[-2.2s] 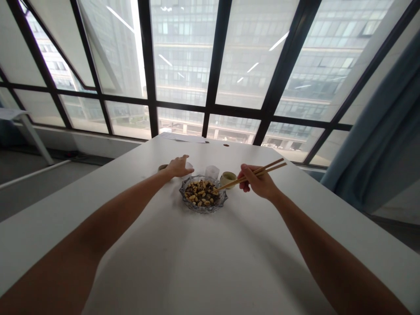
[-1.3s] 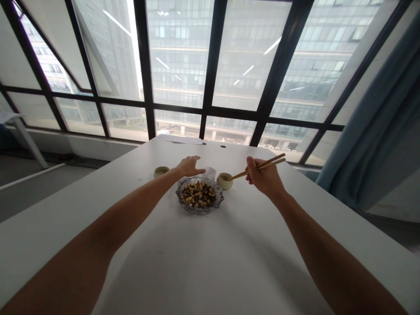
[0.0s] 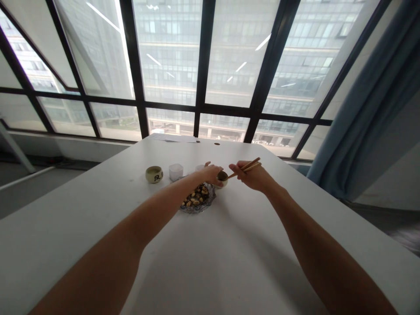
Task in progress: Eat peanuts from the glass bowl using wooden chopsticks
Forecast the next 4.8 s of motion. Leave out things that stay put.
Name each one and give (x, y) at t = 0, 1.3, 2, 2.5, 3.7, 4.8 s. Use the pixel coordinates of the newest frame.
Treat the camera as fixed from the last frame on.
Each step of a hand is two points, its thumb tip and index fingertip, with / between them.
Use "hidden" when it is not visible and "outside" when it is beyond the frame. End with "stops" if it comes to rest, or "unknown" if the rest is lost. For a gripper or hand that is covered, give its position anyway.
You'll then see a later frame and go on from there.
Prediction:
pair of wooden chopsticks: (244, 169) (230, 175) (237, 171) (238, 170) (217, 183) (229, 175)
left hand: (222, 186)/(223, 172) (160, 170)/(157, 165) (163, 174)/(153, 165) stops
right hand: (229, 164)/(237, 175) (217, 167)/(220, 179) (226, 165)/(235, 177) (225, 163)/(234, 177) (202, 177)/(209, 188) (215, 167)/(218, 178)

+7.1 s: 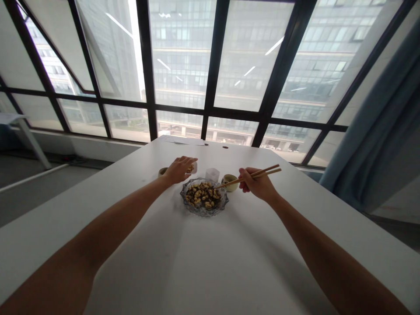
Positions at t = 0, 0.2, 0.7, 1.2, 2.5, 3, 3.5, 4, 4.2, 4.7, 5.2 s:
pair of wooden chopsticks: (247, 178) (247, 178) (244, 181) (232, 188) (240, 186) (241, 181) (233, 188) (245, 182) (247, 179) (240, 182) (227, 190)
small translucent cup: (192, 167) (185, 173) stops
left hand: (190, 174)/(197, 160) (191, 175)/(190, 160) (214, 173)/(207, 163) (214, 176)/(217, 160) (214, 178)/(211, 164) (178, 177)/(178, 171) (176, 179)/(172, 166) (175, 178)/(168, 164) stops
right hand: (237, 168)/(240, 181) (235, 168)/(238, 182) (229, 172)/(235, 187) (219, 185)/(234, 196) (229, 171)/(233, 190) (234, 171)/(231, 183) (224, 181)/(224, 190) (239, 174)/(237, 180) (243, 168)/(237, 177) (229, 173)/(230, 186) (214, 183)/(217, 194)

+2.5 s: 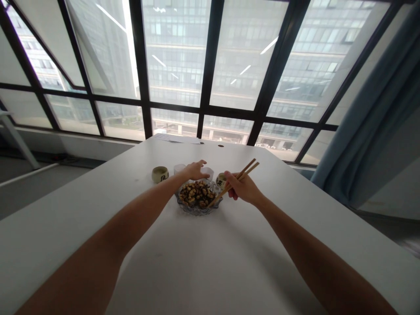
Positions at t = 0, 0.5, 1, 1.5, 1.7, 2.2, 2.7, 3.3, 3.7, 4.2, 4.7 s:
pair of wooden chopsticks: (233, 185) (234, 179) (227, 186) (238, 180) (240, 177) (233, 180) (220, 189) (233, 181) stops
green ceramic teacup: (160, 174) (160, 174) (152, 173) stops
left hand: (208, 177)/(206, 163) (172, 175)/(172, 170) (170, 177)/(166, 165) (170, 177)/(162, 163) stops
right hand: (222, 169)/(227, 188) (227, 170)/(224, 181) (217, 179)/(217, 189) (233, 172)/(230, 178) (236, 167)/(231, 175) (222, 172)/(224, 185) (207, 182)/(210, 193) (220, 171)/(225, 186) (220, 173)/(225, 188) (215, 182)/(225, 197) (219, 175)/(224, 190)

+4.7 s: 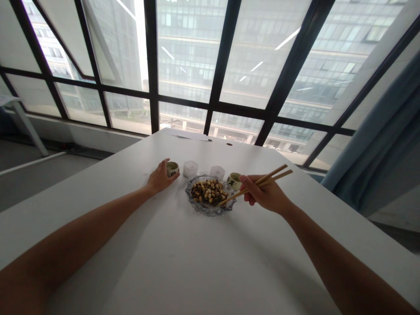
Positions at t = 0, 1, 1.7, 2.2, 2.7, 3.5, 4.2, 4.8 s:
pair of wooden chopsticks: (255, 186) (255, 186) (255, 186) (254, 187) (255, 187) (265, 173) (286, 173) (282, 174)
green ceramic teacup: (234, 181) (234, 181) (234, 181) (234, 181) (234, 181) (234, 181) (245, 181) (245, 183)
left hand: (177, 173)/(170, 159) (177, 173)/(169, 159) (177, 173)/(170, 159) (177, 173)/(170, 159) (177, 173)/(170, 159) (179, 175)/(171, 160) (242, 188)/(236, 170) (238, 192)/(243, 177)
right hand: (239, 176)/(241, 192) (240, 175)/(241, 191) (239, 177)/(242, 192) (237, 179)/(241, 194) (237, 180)/(243, 196) (267, 155)/(256, 172) (277, 162)/(271, 174) (270, 165)/(267, 177)

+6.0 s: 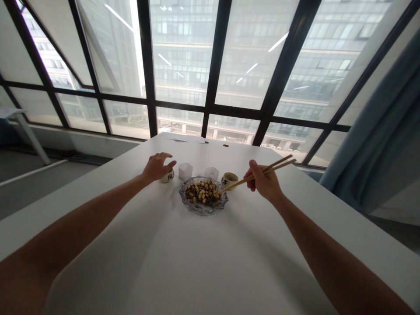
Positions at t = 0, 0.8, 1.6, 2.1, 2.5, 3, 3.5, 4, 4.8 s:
pair of wooden chopsticks: (258, 174) (234, 197) (239, 203) (240, 202) (244, 197) (240, 199) (236, 199) (245, 194) (244, 194)
left hand: (176, 162)/(174, 158) (172, 174)/(167, 168) stops
right hand: (249, 159)/(245, 179) (226, 187)/(224, 199) (229, 191)/(225, 204) (225, 190)/(224, 205) (230, 186)/(229, 199) (222, 189)/(226, 204) (217, 193)/(224, 204) (226, 184)/(232, 199) (226, 184)/(231, 196)

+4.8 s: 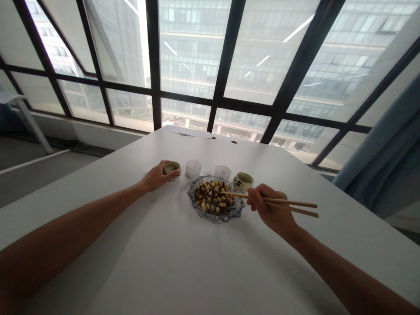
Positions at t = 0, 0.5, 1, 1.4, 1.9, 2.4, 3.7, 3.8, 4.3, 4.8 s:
pair of wooden chopsticks: (269, 201) (270, 191) (268, 214) (277, 190) (297, 179) (300, 181) (266, 195) (265, 194) (274, 196) (276, 204)
left hand: (179, 171)/(172, 164) (180, 173)/(172, 164) (179, 181)/(176, 164) (178, 170)/(169, 164) (243, 185)/(238, 167) (244, 194)/(248, 176) (182, 166)/(180, 163) (177, 167)/(175, 162) (177, 169)/(169, 161) (177, 169)/(170, 161)
right hand: (247, 188)/(250, 202) (263, 178)/(259, 191) (250, 205)/(249, 209) (271, 174)/(264, 187) (298, 164)/(295, 176) (301, 166)/(299, 179) (249, 185)/(253, 201) (249, 186)/(251, 197) (256, 182)/(257, 200) (250, 195)/(259, 213)

